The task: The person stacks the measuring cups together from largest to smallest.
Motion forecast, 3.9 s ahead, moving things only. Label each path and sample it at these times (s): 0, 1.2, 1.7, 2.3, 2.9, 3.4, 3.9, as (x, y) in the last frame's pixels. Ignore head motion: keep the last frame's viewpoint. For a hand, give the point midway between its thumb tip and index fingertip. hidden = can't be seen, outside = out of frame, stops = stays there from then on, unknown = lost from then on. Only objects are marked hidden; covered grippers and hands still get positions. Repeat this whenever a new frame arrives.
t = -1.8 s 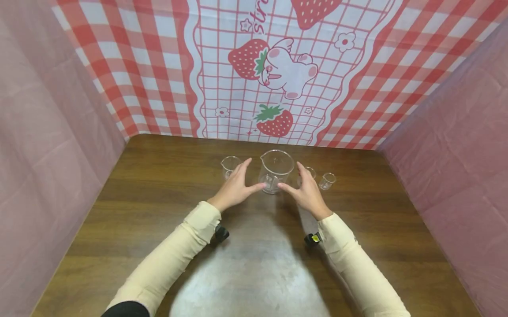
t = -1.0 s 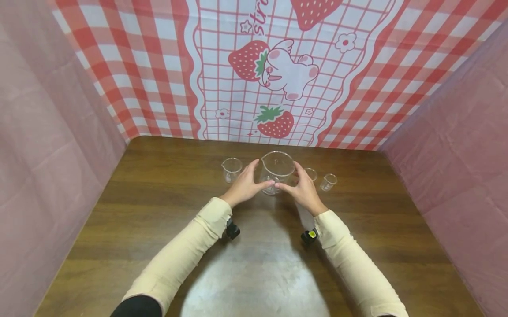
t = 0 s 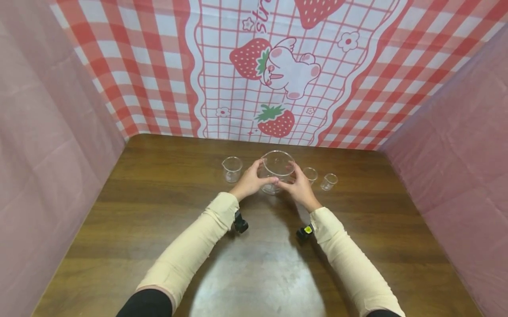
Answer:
large glass beaker: (275, 172) (277, 172) (277, 172) (270, 177) (260, 183) (251, 190) (247, 199)
left hand: (276, 168) (278, 169) (278, 168) (269, 173) (259, 180) (251, 187) (245, 196)
right hand: (286, 172) (288, 173) (287, 172) (282, 176) (273, 182) (265, 189) (259, 197)

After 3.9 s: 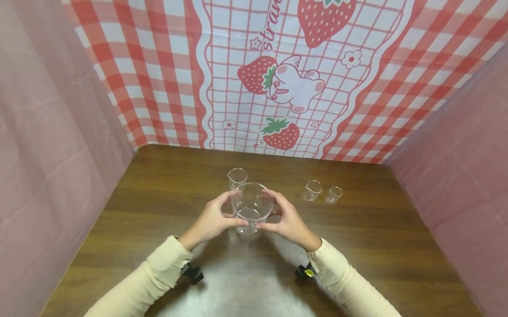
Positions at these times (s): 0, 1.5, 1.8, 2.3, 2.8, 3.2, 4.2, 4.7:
large glass beaker: (252, 209) (247, 223) (246, 225) stops
left hand: (250, 206) (246, 222) stops
right hand: (263, 207) (258, 222) (257, 225) (257, 227) (256, 227) (256, 227) (263, 223) (267, 219)

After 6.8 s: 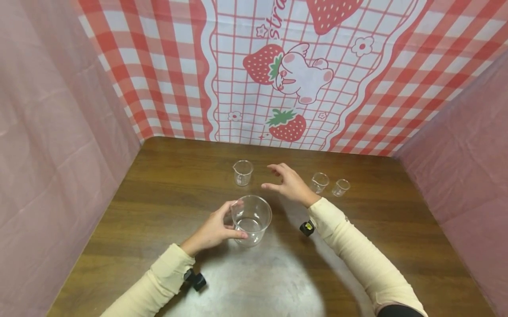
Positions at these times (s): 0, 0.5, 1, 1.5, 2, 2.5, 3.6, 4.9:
right hand: (269, 176) (266, 173) (261, 170) (255, 169) (250, 168) stops

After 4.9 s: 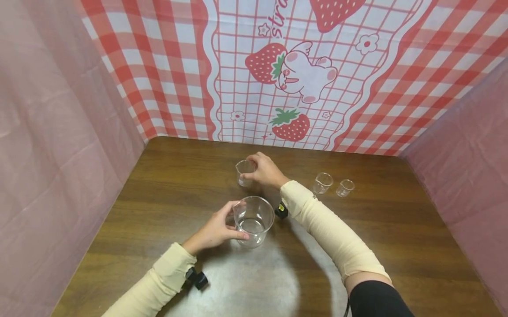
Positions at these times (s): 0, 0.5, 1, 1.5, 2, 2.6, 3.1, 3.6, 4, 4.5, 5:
medium glass beaker: (246, 173) (249, 167) (252, 163) (255, 161) (255, 161) (256, 163) (254, 167) (253, 172) (254, 177) (254, 185) (253, 194)
right hand: (249, 169) (252, 162) (255, 159) (258, 158) (259, 158) (260, 158) (257, 164) (256, 169) (256, 172) (255, 182) (254, 192)

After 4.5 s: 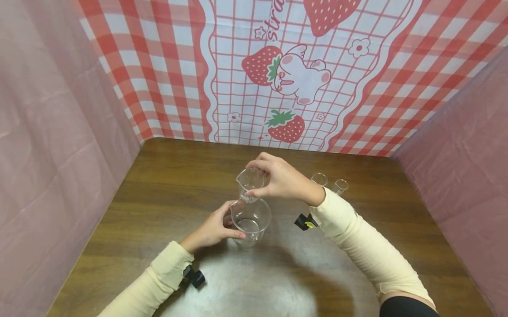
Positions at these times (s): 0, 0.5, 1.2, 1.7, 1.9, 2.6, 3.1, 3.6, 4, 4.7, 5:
medium glass beaker: (251, 184) (250, 193) (250, 202) (249, 207) (249, 209) (248, 214) (247, 216) (246, 218) (245, 218) stops
right hand: (252, 181) (251, 191) (251, 199) (250, 203) (250, 205) (250, 210) (249, 212) (248, 215) (248, 216) stops

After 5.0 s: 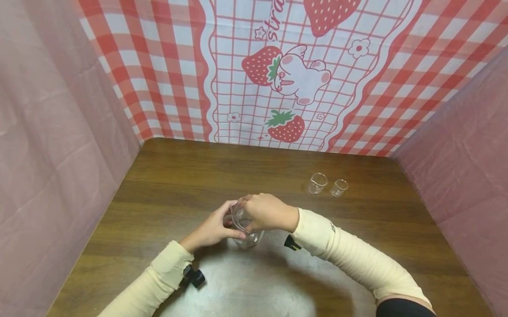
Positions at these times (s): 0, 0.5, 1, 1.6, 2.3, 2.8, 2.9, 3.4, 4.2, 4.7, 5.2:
right hand: (246, 219) (246, 224) (245, 219) (245, 208) (249, 203) (249, 199) (250, 198) (256, 194) (264, 188) (270, 183) (276, 179)

